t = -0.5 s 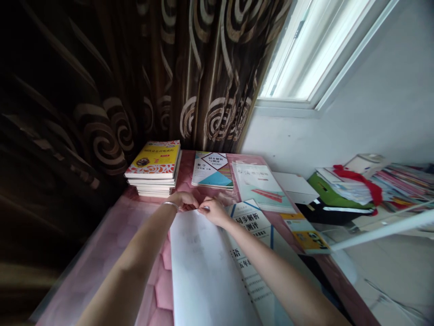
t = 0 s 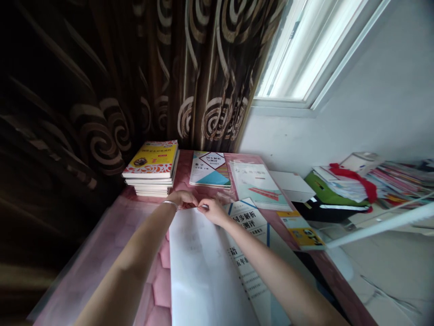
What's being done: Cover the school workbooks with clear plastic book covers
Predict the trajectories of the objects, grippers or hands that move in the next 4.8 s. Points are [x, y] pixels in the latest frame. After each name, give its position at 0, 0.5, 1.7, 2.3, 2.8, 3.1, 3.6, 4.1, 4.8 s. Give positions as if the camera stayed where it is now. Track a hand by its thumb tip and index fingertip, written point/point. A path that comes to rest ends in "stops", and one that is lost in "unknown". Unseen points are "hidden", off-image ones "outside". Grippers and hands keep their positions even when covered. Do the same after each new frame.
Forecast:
Chinese workbook with white and tan cover: [229, 267] [228, 269] [257, 265] [248, 267] [215, 245] [200, 240] [200, 238] [209, 238] [264, 222]
clear plastic book cover: [199, 263] [198, 263] [255, 267] [248, 269] [212, 246] [198, 241] [197, 239] [206, 240] [250, 224]
left hand: [204, 209]/[199, 207] [205, 207]/[198, 209] [255, 280]/[256, 259] [210, 257]/[213, 240] [189, 227]/[194, 215] [237, 248]/[235, 230] [174, 222]/[174, 211] [193, 223]/[190, 219] [196, 220]/[199, 216]
right hand: [198, 208]/[198, 209] [200, 207]/[200, 204] [279, 221]/[271, 224] [260, 225]/[266, 234] [242, 222]/[242, 229] [235, 226]/[233, 231] [231, 228]/[229, 232] [234, 228]/[232, 226] [260, 205]/[255, 204]

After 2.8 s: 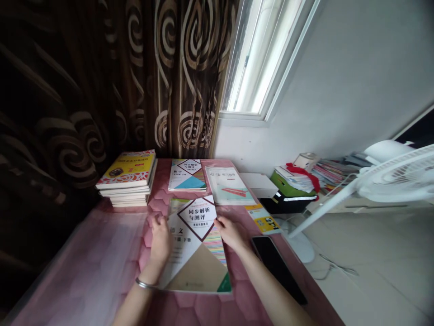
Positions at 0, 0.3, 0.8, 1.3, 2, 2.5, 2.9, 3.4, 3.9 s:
Chinese workbook with white and tan cover: [193, 244] [180, 243] [179, 240] [187, 239] [226, 213] [193, 238] [193, 242] stops
clear plastic book cover: [190, 246] [177, 244] [176, 242] [184, 241] [216, 216] [193, 233] [193, 235] [195, 226] [192, 216]
left hand: [168, 231]/[172, 219] [212, 243]/[210, 228] [153, 229]/[153, 218] [171, 226]/[168, 223] [174, 223]/[177, 219] unknown
right hand: [216, 219]/[216, 226] [210, 224]/[210, 229] [207, 227]/[206, 231] [209, 225]/[208, 224] [221, 198]/[219, 199] [199, 262]/[193, 257] [202, 271]/[196, 263] [204, 268]/[198, 269] [203, 239]/[205, 243]

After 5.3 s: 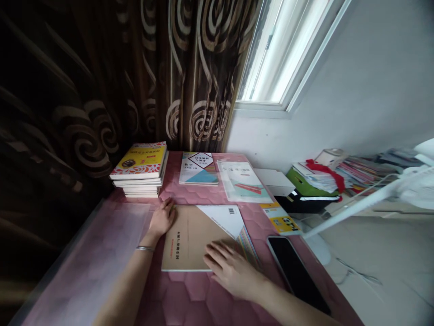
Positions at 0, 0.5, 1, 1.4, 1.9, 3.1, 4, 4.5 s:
Chinese workbook with white and tan cover: [207, 237] [207, 244] [214, 264] [213, 265] [216, 255] [212, 262] [214, 253] [214, 251]
clear plastic book cover: [205, 210] [206, 212] [208, 215] [208, 215] [211, 210] [213, 209] [206, 204] [205, 199]
left hand: [173, 209]/[175, 203] [172, 209]/[175, 210] [172, 213]/[176, 213] [171, 214]/[176, 214] [167, 212]/[175, 212] [184, 198]/[180, 197] [178, 211]/[174, 197] [181, 210]/[178, 197]
right hand: [212, 279]/[204, 260] [221, 278]/[209, 270] [218, 308]/[211, 305] [220, 314]/[211, 305] [223, 208]/[219, 210] [186, 256]/[179, 244] [189, 228]/[191, 215] [190, 223]/[188, 212]

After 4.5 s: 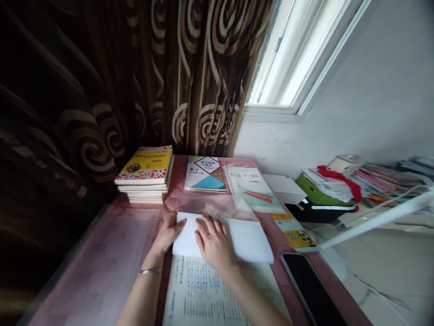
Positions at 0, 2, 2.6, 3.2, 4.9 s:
right hand: [197, 233]/[195, 221] [259, 216]/[258, 223] [259, 223]/[257, 216] [260, 222]/[258, 214] unknown

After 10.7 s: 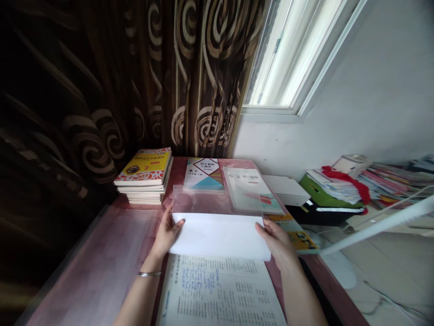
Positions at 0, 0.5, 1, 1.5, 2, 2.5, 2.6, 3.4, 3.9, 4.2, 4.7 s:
clear plastic book cover: [217, 203] [217, 205] [215, 212] [215, 220] [215, 221] [215, 222] [215, 222] stops
left hand: [183, 219]/[174, 202] [177, 214]/[168, 221] [176, 223]/[173, 234] [173, 228]/[175, 236] [174, 229]/[176, 236] [171, 230]/[174, 234] [172, 230]/[174, 234] [170, 229]/[171, 234] [168, 228]/[173, 234] [171, 229]/[173, 235] [172, 227]/[176, 237]
right hand: [255, 223]/[256, 219] [255, 221]/[257, 220] [250, 225]/[252, 231] [253, 231]/[256, 228] [254, 235]/[257, 233] [255, 233]/[259, 232] [253, 229]/[256, 229] [252, 228]/[255, 238] stops

